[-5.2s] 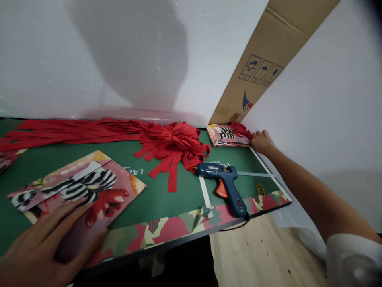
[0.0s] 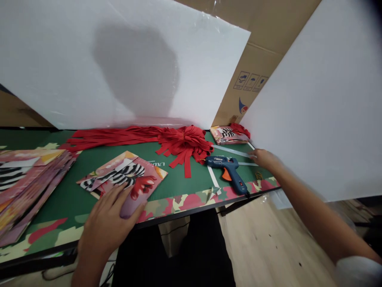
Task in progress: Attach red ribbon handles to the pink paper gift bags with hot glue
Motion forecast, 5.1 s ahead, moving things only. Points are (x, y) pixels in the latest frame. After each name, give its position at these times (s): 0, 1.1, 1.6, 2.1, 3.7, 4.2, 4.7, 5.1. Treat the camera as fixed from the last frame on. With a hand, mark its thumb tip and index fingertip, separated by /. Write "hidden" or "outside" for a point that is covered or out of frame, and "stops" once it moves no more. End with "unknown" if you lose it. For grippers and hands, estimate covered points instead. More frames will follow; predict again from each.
pink illustrated paper gift bag: (124, 182) (132, 182) (138, 183) (142, 186) hidden (143, 186) (148, 177) (148, 179)
left hand: (140, 202)/(133, 186) (135, 205)/(135, 193) (120, 216)/(122, 199) (144, 208)/(144, 189) unknown
right hand: (254, 156)/(249, 154) (150, 214)/(144, 204) (135, 207)/(128, 198) (142, 193)/(131, 187) unknown

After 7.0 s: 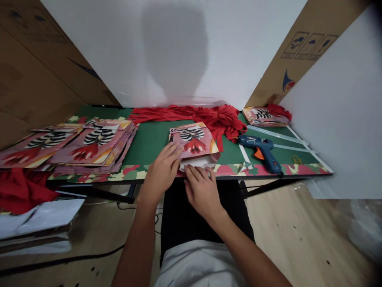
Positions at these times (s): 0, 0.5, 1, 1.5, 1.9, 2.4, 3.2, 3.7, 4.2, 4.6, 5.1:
pink illustrated paper gift bag: (193, 145) (196, 145) (194, 143) (192, 140) (155, 134) (154, 160) (147, 165) (144, 166) (155, 163) (181, 171) (177, 184)
red ribbon strip: hidden hidden hidden hidden hidden hidden (168, 116) (172, 136) (178, 146) (218, 205) (245, 255)
left hand: (181, 157)/(186, 147) (179, 140)/(183, 135) (168, 138)/(172, 131) (166, 145)/(169, 130) (151, 164)/(152, 164) (135, 175)/(129, 176) (125, 176)/(116, 177) (125, 179)/(113, 177) (155, 187)/(133, 172) (199, 210)/(168, 185) (211, 230)/(181, 206)
right hand: (188, 180)/(184, 168) (193, 167)/(180, 160) (199, 156)/(192, 157) (200, 158)/(191, 159) (176, 153)/(165, 151) (183, 118)/(182, 116) (173, 121)/(174, 125) (171, 137)/(175, 137) (169, 142)/(170, 138) (203, 202)/(199, 188) (225, 229)/(217, 224)

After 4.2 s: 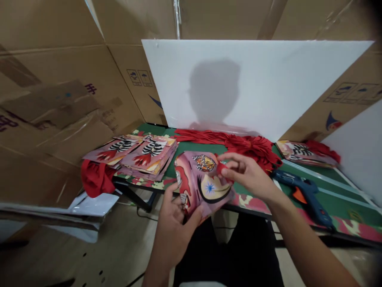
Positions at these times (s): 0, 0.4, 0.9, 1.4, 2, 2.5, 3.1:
pink illustrated paper gift bag: (202, 182) (230, 195) (234, 208) (236, 211) (233, 213) (239, 216) (237, 214)
red ribbon strip: (223, 171) (269, 240) outside outside outside (300, 284) (287, 265)
left hand: (203, 204)/(182, 185) (246, 239)/(216, 206) (263, 265)/(236, 229) (270, 275)/(242, 241) (268, 274)/(247, 246) (267, 277)/(252, 231) (256, 262)/(241, 229)
right hand: (219, 167)/(216, 162) (253, 231)/(248, 217) (284, 267)/(272, 260) (293, 275)/(280, 265) (287, 279)/(275, 272) (267, 268)/(272, 256) (261, 247)/(260, 252)

